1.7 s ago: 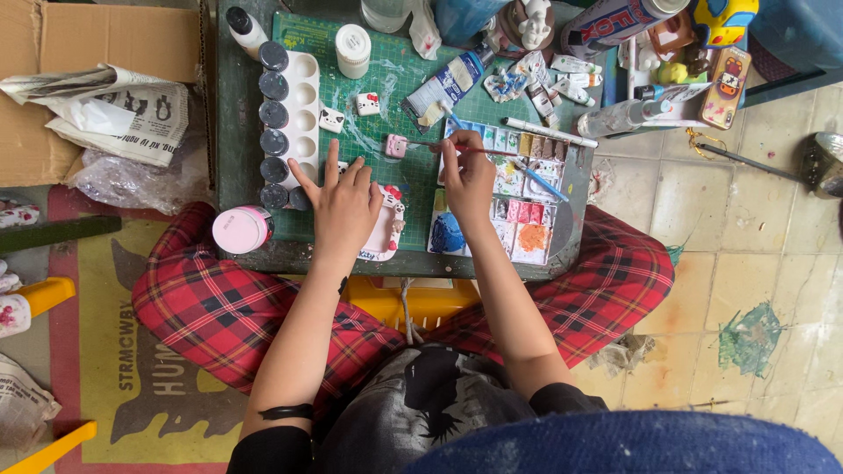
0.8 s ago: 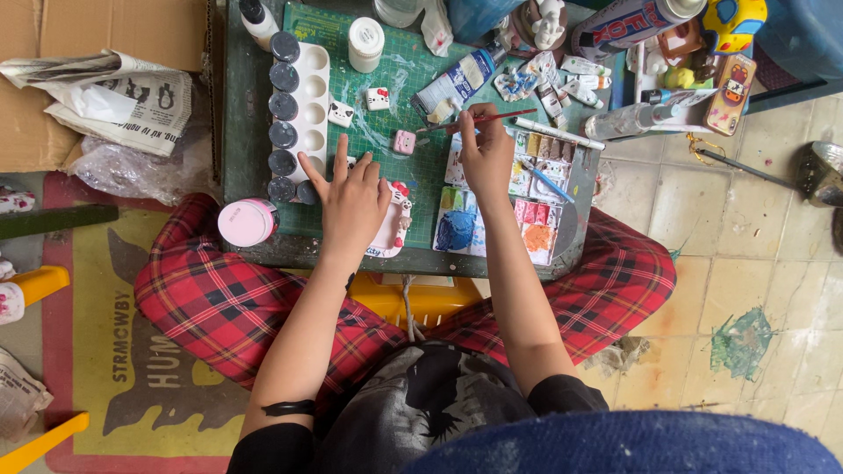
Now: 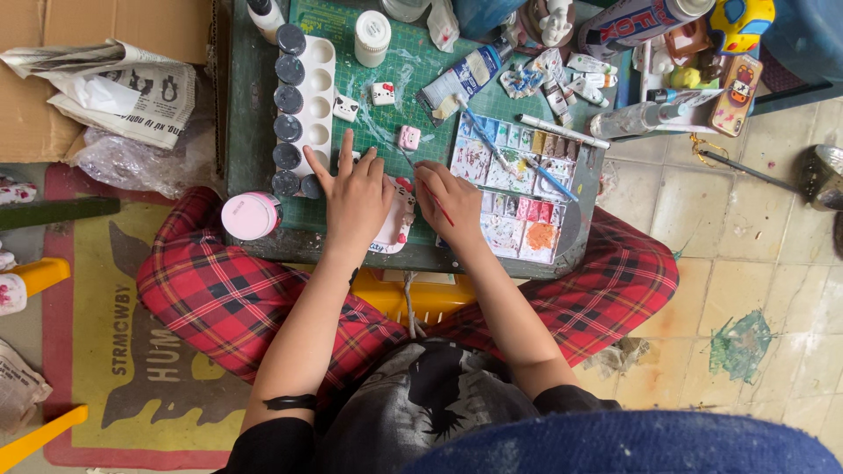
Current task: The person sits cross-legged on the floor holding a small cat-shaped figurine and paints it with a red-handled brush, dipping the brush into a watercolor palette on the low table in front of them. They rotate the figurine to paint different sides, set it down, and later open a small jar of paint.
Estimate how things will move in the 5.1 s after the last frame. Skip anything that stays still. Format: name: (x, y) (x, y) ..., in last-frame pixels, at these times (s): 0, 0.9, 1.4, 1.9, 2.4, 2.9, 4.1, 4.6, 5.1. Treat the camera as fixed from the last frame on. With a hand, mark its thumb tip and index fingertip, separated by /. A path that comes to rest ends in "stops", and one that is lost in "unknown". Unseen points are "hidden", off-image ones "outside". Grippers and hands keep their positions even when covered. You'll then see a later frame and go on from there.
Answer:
red-handled paintbrush: (429, 196) (437, 196) (586, 240) (604, 226) (596, 227) (589, 224) (592, 235) (590, 235) (582, 234)
small purple paint jar: (290, 130) (290, 130) (290, 130) (290, 130) (290, 130) (290, 130) (290, 130) (279, 128) (303, 178)
black paint jar lid: (287, 128) (287, 128) (287, 128) (287, 128) (287, 128) (287, 128) (287, 128) (280, 119) (294, 160)
left hand: (386, 172)/(377, 163) (384, 174)/(375, 166) (329, 156)/(332, 137) (307, 200)/(289, 165) (297, 203)/(298, 203) (315, 198)/(231, 160) (293, 181)/(257, 146) (297, 110)/(265, 86) (274, 152)/(282, 124)
right hand: (413, 171)/(414, 164) (421, 171)/(424, 164) (572, 216)/(569, 213) (584, 204)/(592, 205) (596, 202)/(589, 203) (581, 198)/(583, 192) (580, 203)/(588, 207) (586, 203)/(593, 205) (577, 203)/(578, 196)

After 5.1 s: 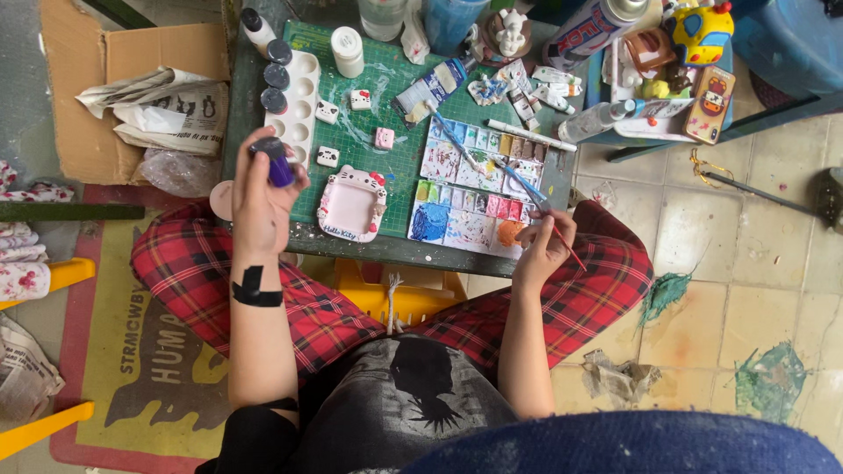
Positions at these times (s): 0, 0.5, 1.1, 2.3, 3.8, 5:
red-handled paintbrush: (560, 237) (489, 274) (491, 287) (512, 266) (510, 254) (479, 245)
small purple paint jar: (277, 166) (451, 300) (446, 302) (376, 229) stops
black paint jar lid: (269, 149) (463, 302) hidden (378, 225) stops
left hand: (259, 149)/(270, 126) (453, 315)/(456, 286) (457, 319)/(453, 294) (395, 235)/(392, 224) stops
right hand: (553, 207)/(554, 200) (463, 286)/(477, 284) (459, 292)/(479, 303) (518, 247)/(516, 242) (521, 236)/(513, 232) (476, 234)/(477, 227)

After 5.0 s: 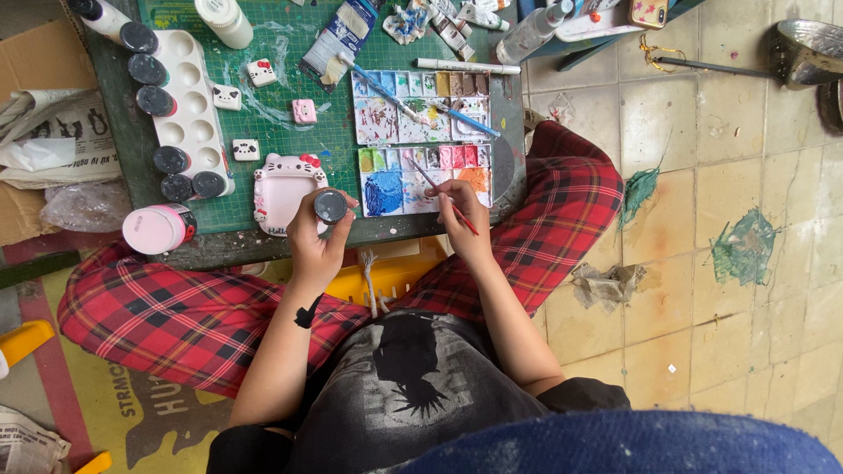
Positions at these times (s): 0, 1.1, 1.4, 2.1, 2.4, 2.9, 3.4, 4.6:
red-handled paintbrush: (443, 196) (442, 208) (433, 219) (469, 191) (484, 179) (510, 159) (455, 220) (442, 190)
small purple paint jar: (328, 211) (394, 227) (386, 244) (246, 173) (233, 170) (348, 183) (343, 192) (339, 193)
black paint jar lid: (329, 205) (411, 222) (409, 239) (340, 146) (342, 128) stops
left hand: (350, 210)/(339, 197) (405, 239)/(396, 209) (390, 216)/(400, 253) (263, 174)/(230, 143) (247, 169)/(224, 144) (352, 187)/(334, 161) (347, 193)/(327, 174) (348, 193)/(322, 178)
right hand: (437, 185)/(436, 177) (417, 236)/(441, 229) (422, 254)/(447, 249) (324, 148)/(343, 128) (344, 128)/(351, 112) (502, 145)/(497, 139) (435, 212)/(434, 208) (438, 186)/(431, 185)

